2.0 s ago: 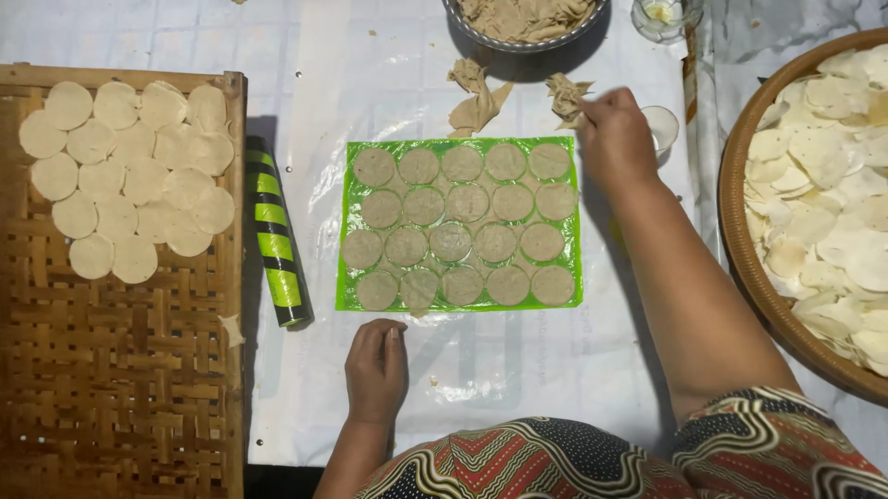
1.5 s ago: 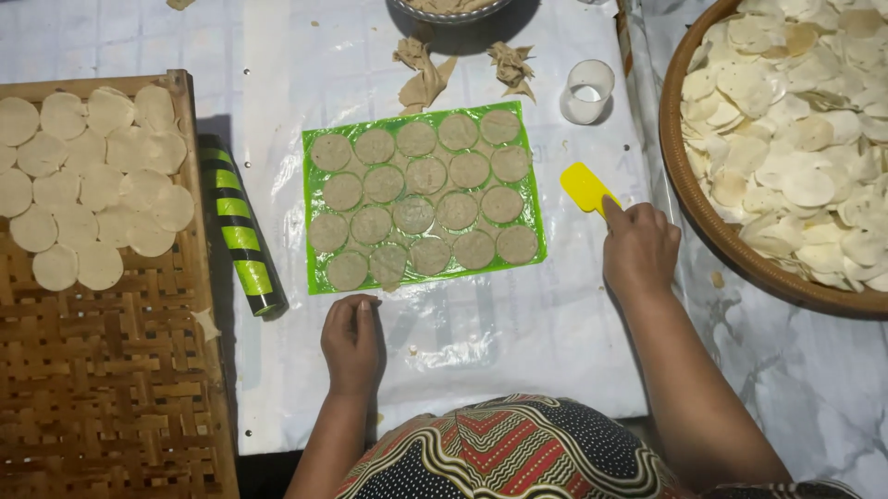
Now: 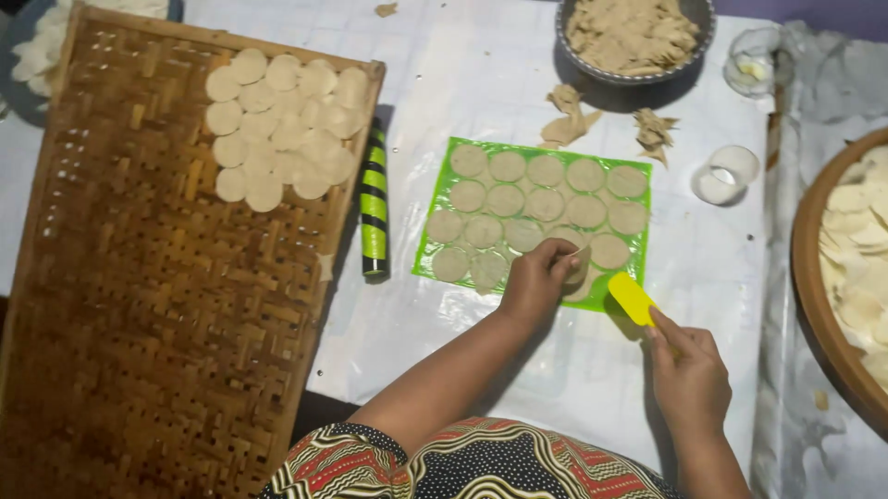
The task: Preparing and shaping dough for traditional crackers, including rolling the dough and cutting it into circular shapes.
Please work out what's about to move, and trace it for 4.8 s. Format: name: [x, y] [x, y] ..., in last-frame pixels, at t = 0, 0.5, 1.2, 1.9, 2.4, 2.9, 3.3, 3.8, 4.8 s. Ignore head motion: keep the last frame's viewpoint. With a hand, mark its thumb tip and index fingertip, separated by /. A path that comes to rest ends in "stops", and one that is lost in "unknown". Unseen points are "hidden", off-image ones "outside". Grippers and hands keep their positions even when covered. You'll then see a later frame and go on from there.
yellow spatula: [634, 301] [593, 302] [588, 298] [592, 298] [605, 283] [463, 285] [449, 279] [458, 281] [607, 261]
round dough disc: [573, 266] [296, 201] [180, 130] [162, 130] stops
round dough disc: [608, 251] [608, 251] [608, 251] [608, 251] [591, 253] [452, 272] [273, 203] [191, 161] [156, 155]
left hand: [570, 263]/[574, 255] [289, 202]/[293, 192] [163, 122]/[175, 122] [275, 158]/[270, 134] [407, 254]/[415, 234] [443, 257]/[452, 260] [258, 204]/[259, 194] [177, 163]/[178, 158] [266, 183]/[253, 157]
right hand: [654, 337]/[655, 315] [605, 341]/[610, 318] [598, 333]/[603, 314] [595, 326]/[603, 311] [607, 311]/[613, 296] [479, 307]/[468, 286] [469, 309]/[466, 284] [478, 314]/[475, 288] [618, 284]/[618, 272]

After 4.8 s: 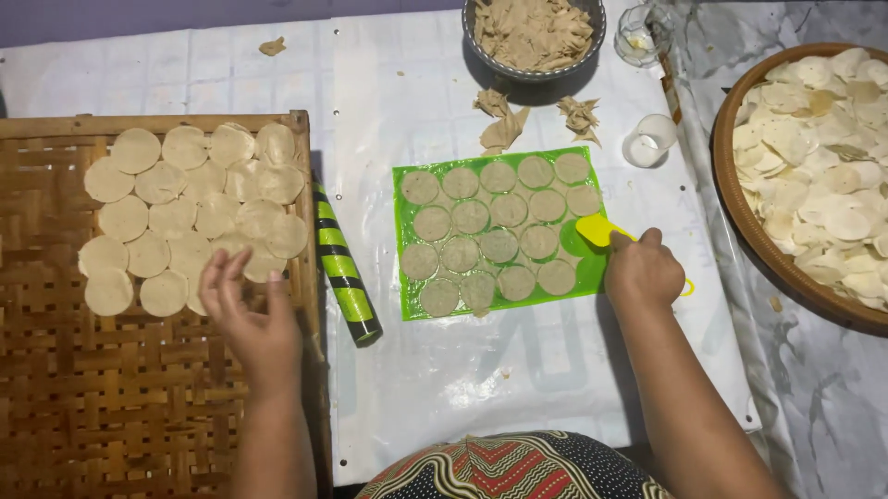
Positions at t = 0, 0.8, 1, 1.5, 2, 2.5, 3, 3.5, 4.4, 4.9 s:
yellow spatula: [601, 231] [480, 287] [451, 288] [473, 283] [485, 276] [590, 225] [588, 195] [586, 176] [428, 290] [447, 292]
round dough disc: [584, 201] [448, 276] [392, 270] [87, 250] [95, 201] [87, 205] [79, 211] stops
round dough disc: [572, 168] [572, 168] [572, 168] [572, 168] [572, 168] [572, 168] [572, 168] [565, 157] [261, 274] [84, 250]
left hand: [274, 272]/[252, 250] [428, 273]/[433, 268] [378, 274]/[378, 267] [61, 254]/[60, 242] [80, 191]/[82, 183] [113, 215]/[92, 180] [287, 271]/[283, 244] [357, 279]/[358, 252] [248, 285]/[229, 260] [53, 259]/[9, 223]
right hand: [619, 249]/[613, 238] [513, 299]/[496, 282] [485, 304]/[471, 287] [508, 306]/[495, 283] [515, 301]/[506, 278] [608, 251]/[609, 239] [607, 209]/[602, 204] [602, 201]/[602, 187] [466, 309]/[450, 287] [485, 312]/[469, 293]

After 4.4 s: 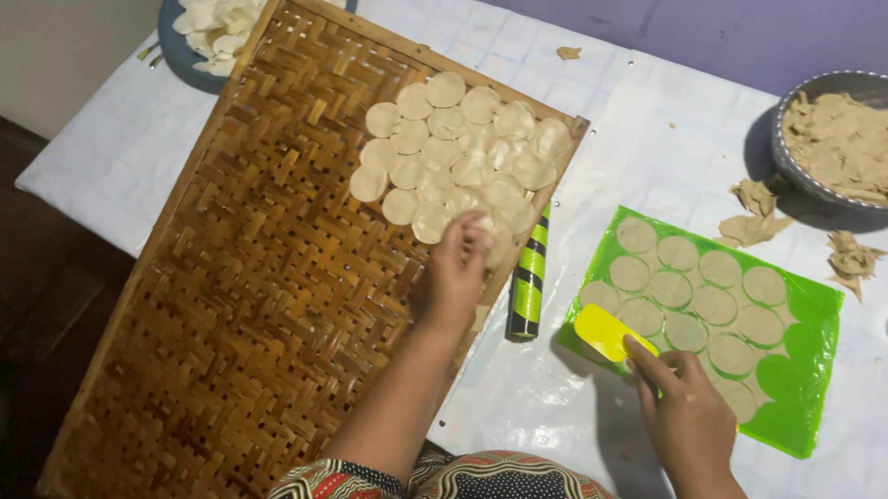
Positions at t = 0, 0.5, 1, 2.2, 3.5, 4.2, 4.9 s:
yellow spatula: [608, 335] [614, 345] [634, 340] [817, 315] [815, 344] [807, 348] [778, 358]
round dough disc: [488, 238] [357, 142] [347, 131] stops
dough scrap: hidden hidden hidden [749, 361] [770, 379] [826, 270] [826, 270]
left hand: [483, 244]/[480, 215] [342, 139]/[335, 98] [313, 123]/[315, 91] [585, 367]/[600, 359] [586, 364]/[600, 367] [586, 363]/[601, 356] [574, 359]/[589, 352]
right hand: [638, 375]/[633, 346] [644, 387]/[639, 360] [656, 380]/[657, 354] [785, 332]/[800, 334] [784, 374]/[789, 370] [830, 380]/[823, 367] [793, 388]/[789, 376]

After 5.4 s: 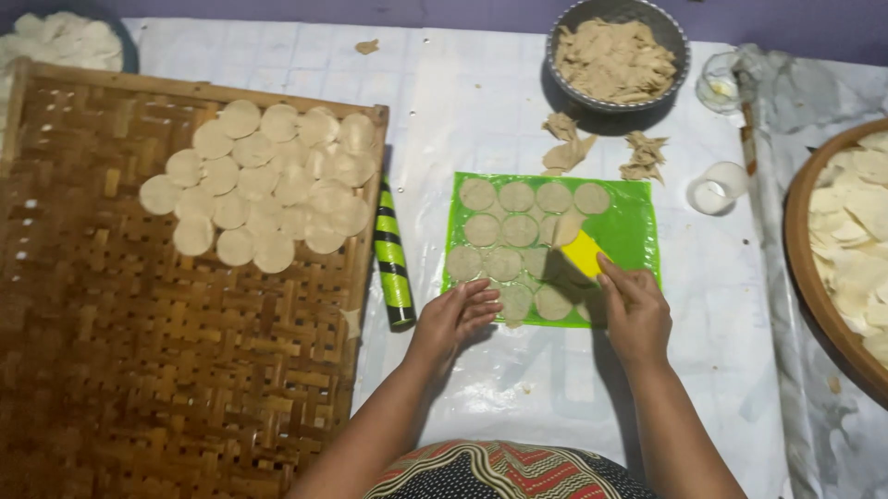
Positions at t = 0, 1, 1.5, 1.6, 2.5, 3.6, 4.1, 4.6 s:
yellow spatula: [584, 254] [499, 305] [503, 297] [550, 268] [610, 216] [481, 281] [506, 289] [502, 290]
round dough disc: [566, 229] [183, 235] [139, 227] stops
round dough disc: [591, 198] [591, 198] [591, 198] [591, 198] [586, 196] [169, 224] [140, 162] [135, 162]
left hand: [459, 284]/[484, 281] [178, 242]/[179, 233] [148, 236]/[143, 223] [143, 235]/[109, 219] [333, 256]/[313, 226] [180, 225]/[186, 215] [136, 161]/[135, 155] [114, 156]/[93, 138]
right hand: [603, 280]/[601, 257] [531, 329]/[521, 307] [531, 322]/[525, 299] [573, 296]/[571, 277] [627, 238]/[627, 226] [514, 303]/[502, 281] [536, 312]/[528, 289] [528, 314]/[524, 293]

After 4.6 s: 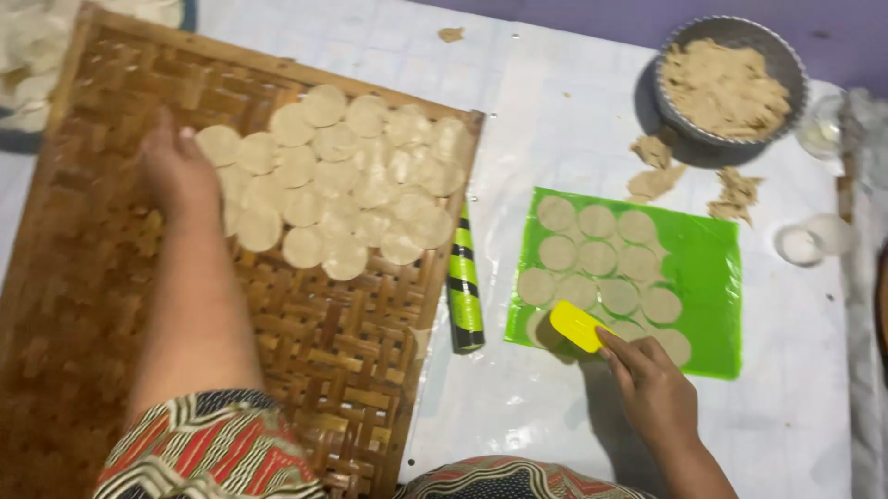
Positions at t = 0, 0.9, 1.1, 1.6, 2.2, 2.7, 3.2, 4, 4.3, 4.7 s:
yellow spatula: [580, 328] [699, 344] [694, 330] [598, 354] [587, 341] [591, 341] [728, 377] [703, 377] [697, 375] [616, 377]
round dough disc: [660, 305] [660, 305] [668, 310] [558, 341] [231, 213] [190, 197] [211, 192] stops
round dough disc: [672, 347] [672, 347] [672, 347] [672, 347] [672, 347] [672, 347] [672, 347] [685, 354] [689, 358] [583, 361]
left hand: [186, 137]/[167, 115] [519, 323]/[521, 288] [562, 346]/[564, 312] [548, 330]/[551, 324] [216, 212]/[212, 197] [177, 198]/[178, 187] [194, 206]/[181, 199] [545, 329]/[546, 299] [591, 343]/[594, 341] [557, 342]/[559, 337]
right hand: [609, 359]/[604, 335] [729, 373]/[714, 360] [714, 358]/[709, 345] [630, 379]/[617, 358] [622, 367]/[614, 346] [626, 370]/[617, 347] [758, 416]/[753, 395] [722, 404]/[718, 391] [711, 406]/[717, 384] [649, 412]/[635, 386]

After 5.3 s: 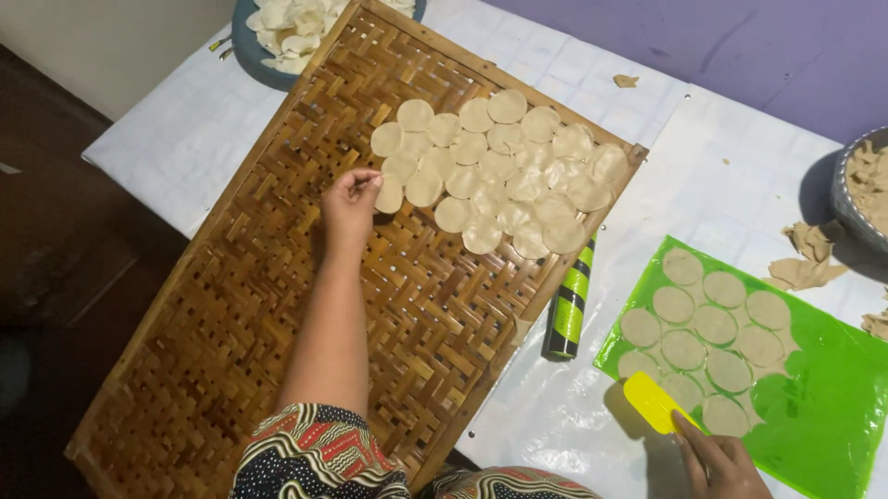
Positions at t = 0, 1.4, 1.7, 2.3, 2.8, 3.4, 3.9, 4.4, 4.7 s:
yellow spatula: [656, 405] [766, 430] [763, 399] [807, 376] [780, 332] [870, 330] [816, 347] [740, 348] [755, 335]
round dough disc: [387, 193] [377, 165] stops
dough scrap: [780, 331] [780, 331] [780, 331] [780, 331] [812, 329] outside [882, 311] stops
left hand: [378, 184]/[378, 177] [584, 327]/[597, 314] [621, 401]/[632, 404] [622, 399]/[630, 405] [621, 402]/[631, 401] stops
right hand: [681, 447]/[683, 422] [779, 467]/[775, 454] [777, 435]/[773, 423] [815, 406]/[813, 398] [779, 363]/[788, 343] [853, 344]/[875, 336] [794, 377]/[797, 378] [717, 387]/[740, 382] [749, 377]/[755, 373]

